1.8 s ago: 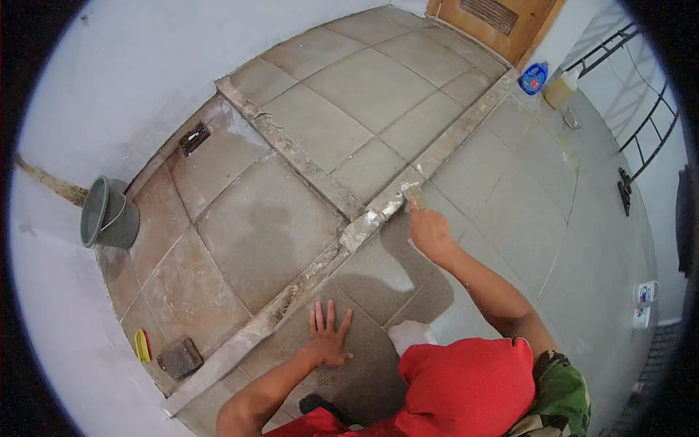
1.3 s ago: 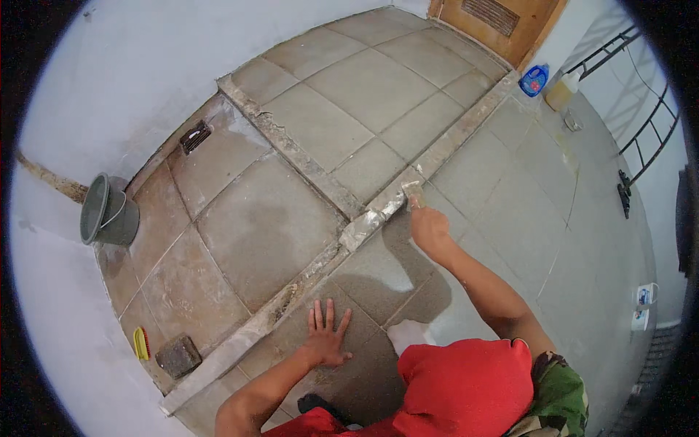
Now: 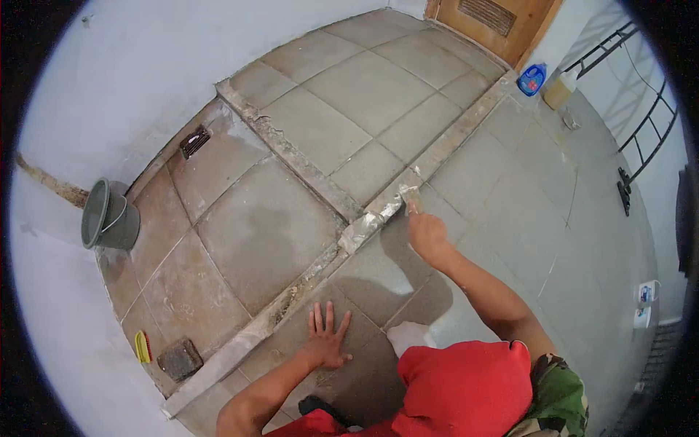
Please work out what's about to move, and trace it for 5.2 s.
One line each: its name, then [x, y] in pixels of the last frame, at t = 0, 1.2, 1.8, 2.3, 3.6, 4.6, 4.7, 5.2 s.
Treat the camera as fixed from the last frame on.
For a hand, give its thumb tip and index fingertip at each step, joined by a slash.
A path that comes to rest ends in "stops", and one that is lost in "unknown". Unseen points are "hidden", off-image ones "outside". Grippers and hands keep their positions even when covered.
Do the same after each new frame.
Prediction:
metal scraper with black handle: [413, 204] [430, 181] stops
right hand: [419, 222]/[415, 198] [433, 192]/[432, 179] [431, 192]/[431, 177] [430, 192]/[427, 176] [429, 187]/[430, 180] [431, 187]/[433, 184] [431, 188]/[432, 183] [431, 191]/[429, 178]

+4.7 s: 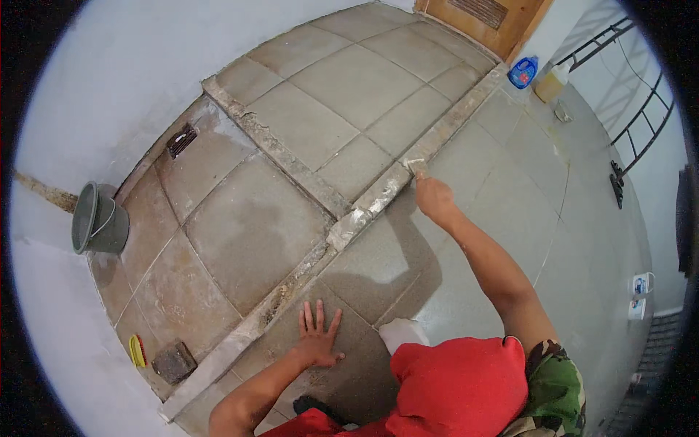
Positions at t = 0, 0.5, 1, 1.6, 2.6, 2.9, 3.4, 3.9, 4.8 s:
metal scraper with black handle: [419, 173] [417, 174] [403, 198] [405, 193] [402, 207] [399, 209] [398, 211] [397, 205] [403, 203]
right hand: [420, 183]/[421, 178] [420, 186]/[418, 172] [412, 213]/[408, 190] [410, 214]/[405, 190] [410, 228]/[405, 200] [407, 229]/[402, 199] [406, 231]/[401, 203] [406, 228]/[399, 203] [409, 223]/[404, 199]

